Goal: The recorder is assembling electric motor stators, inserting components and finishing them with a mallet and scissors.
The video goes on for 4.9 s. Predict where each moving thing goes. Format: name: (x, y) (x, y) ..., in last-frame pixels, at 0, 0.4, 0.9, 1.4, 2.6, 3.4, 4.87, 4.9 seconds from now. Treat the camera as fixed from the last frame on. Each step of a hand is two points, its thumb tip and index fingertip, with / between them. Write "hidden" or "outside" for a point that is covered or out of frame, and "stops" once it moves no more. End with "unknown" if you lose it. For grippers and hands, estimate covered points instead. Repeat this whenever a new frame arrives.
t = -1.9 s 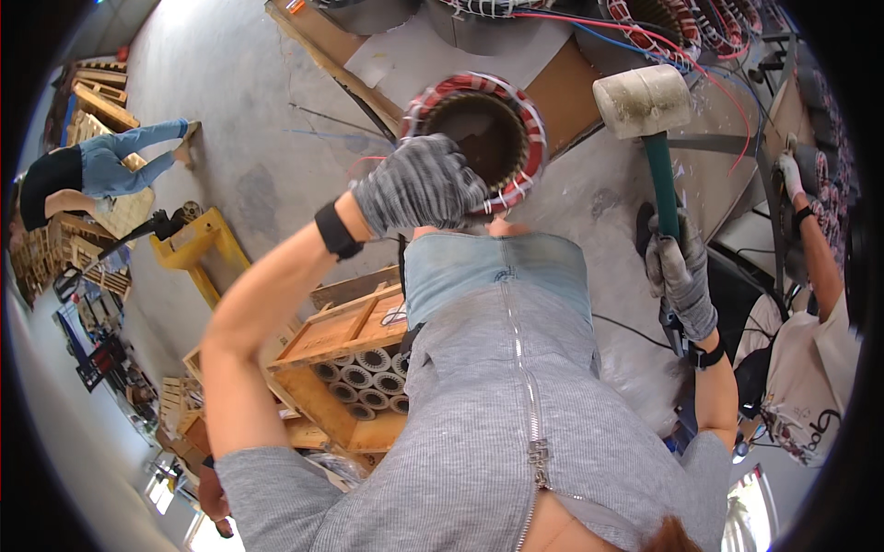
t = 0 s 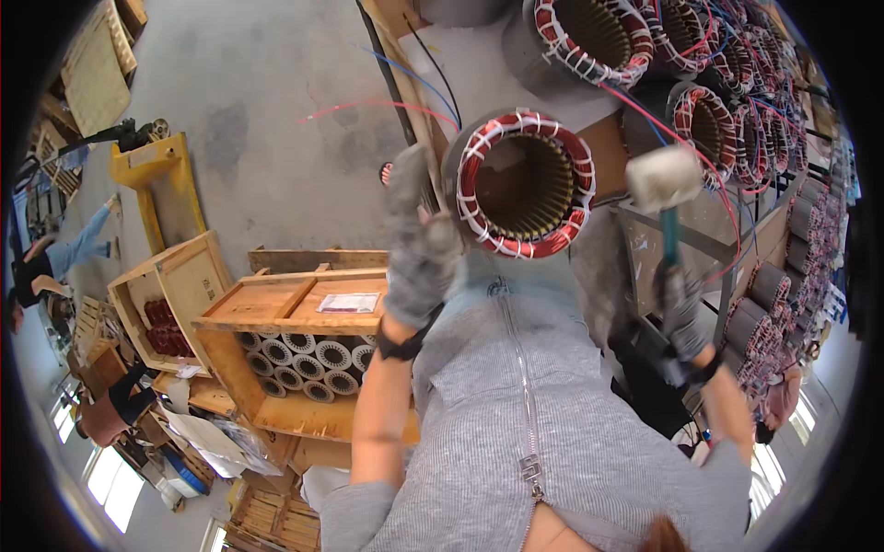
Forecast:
stator with copper windings and white lacing: (519, 182) (519, 182) (519, 182) (519, 182) (506, 178) (511, 180) (498, 195) (498, 191)
white rubber mallet with green handle: (667, 207) (593, 183) (583, 185) (561, 161) (577, 164) (567, 153) hidden hidden
left hand: (441, 209)/(426, 159) (272, 83)/(274, 59) outside (368, 2)/outside (500, 258)/(518, 224) (496, 253)/(513, 221) outside outside
right hand: (664, 272)/(655, 261) (597, 235)/(600, 243) (604, 222)/(615, 207) (582, 189)/(592, 172) (561, 228)/(573, 206) (536, 185)/(577, 176) (557, 247)/(569, 240) (554, 244)/(568, 237)

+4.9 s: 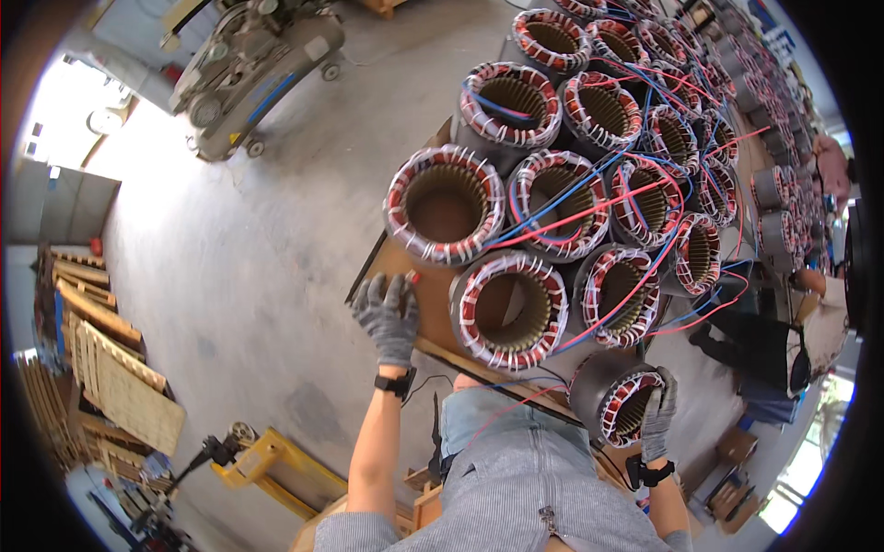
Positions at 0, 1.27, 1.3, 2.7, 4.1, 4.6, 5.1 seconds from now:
stator with copper windings and white lacing: (619, 397) (597, 398) (600, 399) (578, 344) hidden hidden hidden
left hand: (408, 296)/(400, 278) (367, 284)/(366, 273) (363, 285)/(360, 271) (590, 398)/(593, 369) (704, 326)/(699, 326) (754, 407)/(752, 408) (756, 424)/(756, 423)
right hand: (657, 388)/(660, 372) (629, 395)/(638, 381) (631, 393)/(639, 379) (615, 399)/(610, 390) (684, 431)/(683, 427) (700, 459)/(700, 457) (725, 476)/(725, 474)

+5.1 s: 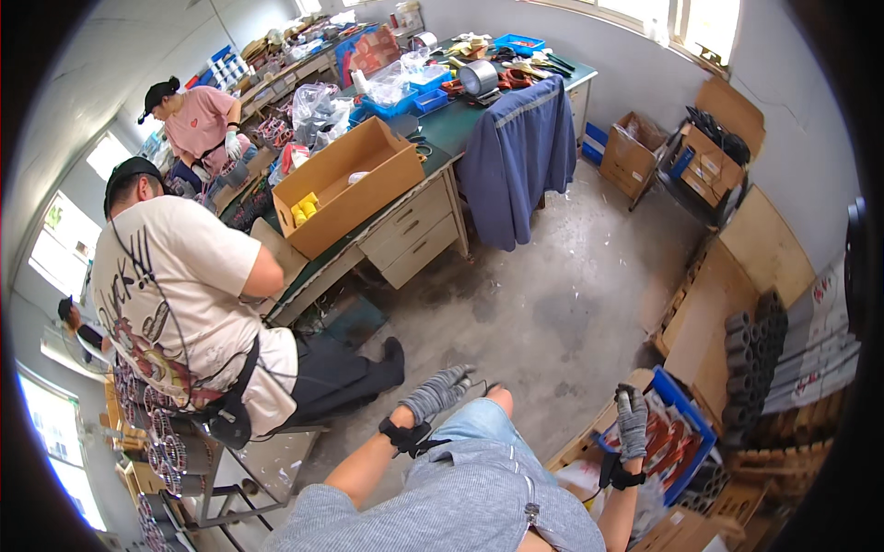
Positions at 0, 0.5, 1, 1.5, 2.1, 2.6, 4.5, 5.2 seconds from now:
red-handled scissors: hidden hidden hidden hidden (381, 87) (381, 87) hidden (339, 484)
left hand: (469, 384)/(475, 369) (516, 229)/(514, 218) (450, 190)/(445, 185) (422, 165)/(400, 165) (422, 175)/(414, 179) (412, 186)/(405, 191) (419, 211)/(403, 209) (415, 458)/(403, 455)
right hand: (623, 395)/(621, 388) (675, 219)/(669, 214) (520, 42)/(509, 44) (383, 8)/(380, 12) (380, 70)/(381, 66) (397, 104)/(395, 99) (351, 18)/(346, 15) (344, 457)/(369, 456)

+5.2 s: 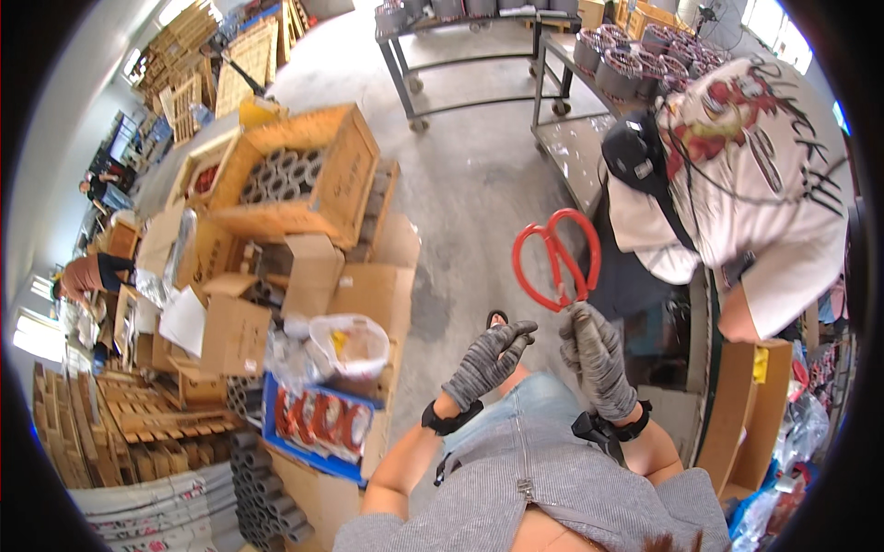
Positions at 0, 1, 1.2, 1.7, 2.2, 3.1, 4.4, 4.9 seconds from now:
stator with copper windings and white lacing: (392, 18) (392, 18) (392, 18) (392, 18) (392, 18) (388, 18) (400, 34) (403, 35)
red-handled scissors: (559, 269) (388, 28) (437, 15) (423, 19) (414, 23) (422, 25) hidden hidden
left hand: (524, 343)/(534, 332) (396, 29)/(403, 30) (413, 17)/(414, 12) (404, 11)/(409, 9) (376, 16)/(380, 10) (384, 22)/(389, 18) (388, 27)/(392, 20) (390, 26)/(394, 22)
right hand: (586, 312)/(567, 330) (432, 46)/(429, 44) (466, 6)/(462, 7) (427, 8)/(420, 7) (403, 14)/(411, 15) (413, 19)/(419, 19) unknown

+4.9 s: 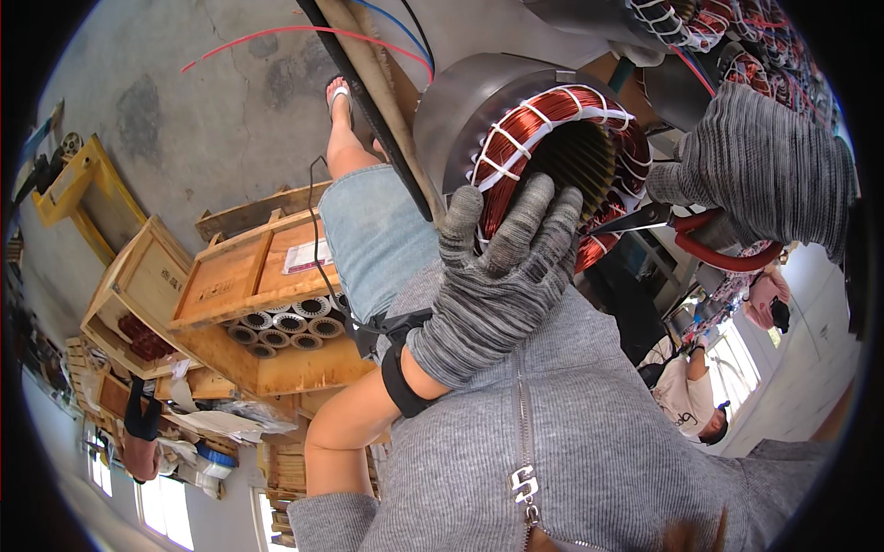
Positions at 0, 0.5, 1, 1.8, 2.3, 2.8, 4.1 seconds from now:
stator with copper windings and white lacing: (536, 159) (536, 157) (534, 157) (513, 155) (502, 146) (503, 147) (514, 164)
red-handled scissors: hidden hidden hidden (637, 241) (608, 228) (611, 232) (587, 339)
left hand: (555, 271)/(571, 237) (553, 259)/(571, 216) (557, 268)/(574, 238) (550, 221)/(556, 199) (560, 222)/(536, 196) (513, 219)/(502, 191) (442, 250)/(475, 231)

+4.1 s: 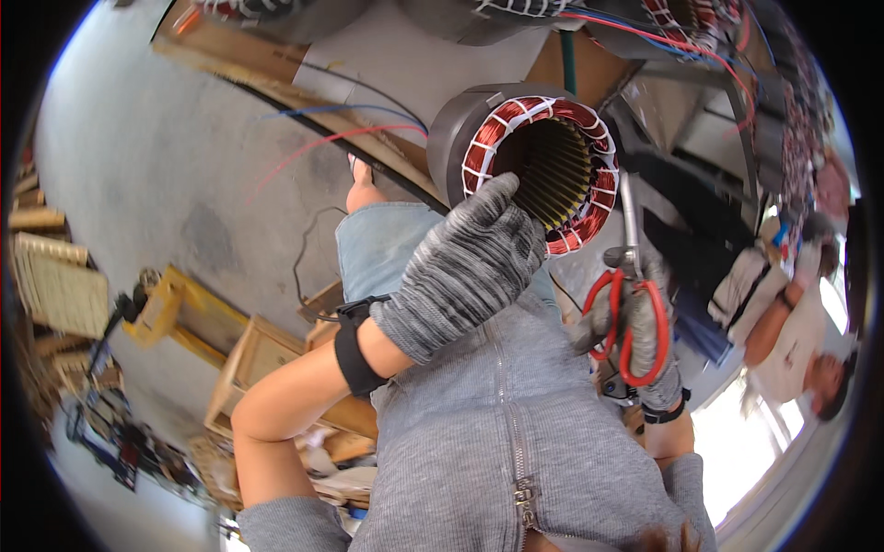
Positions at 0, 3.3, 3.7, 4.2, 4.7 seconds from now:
stator with copper windings and white lacing: (528, 168) (504, 180) (504, 180) (501, 172) (538, 160)
red-handled scissors: (630, 290) (556, 94) (576, 77) stops
left hand: (496, 261)/(516, 236) (382, 234)/(379, 200) (409, 199)/(413, 182) (402, 192)/(404, 167) (439, 139)/(468, 144)
right hand: (637, 285)/(608, 256) (573, 89)/(552, 69) (661, 116)/(652, 92) (467, 239)/(489, 199) (547, 217)/(563, 191)

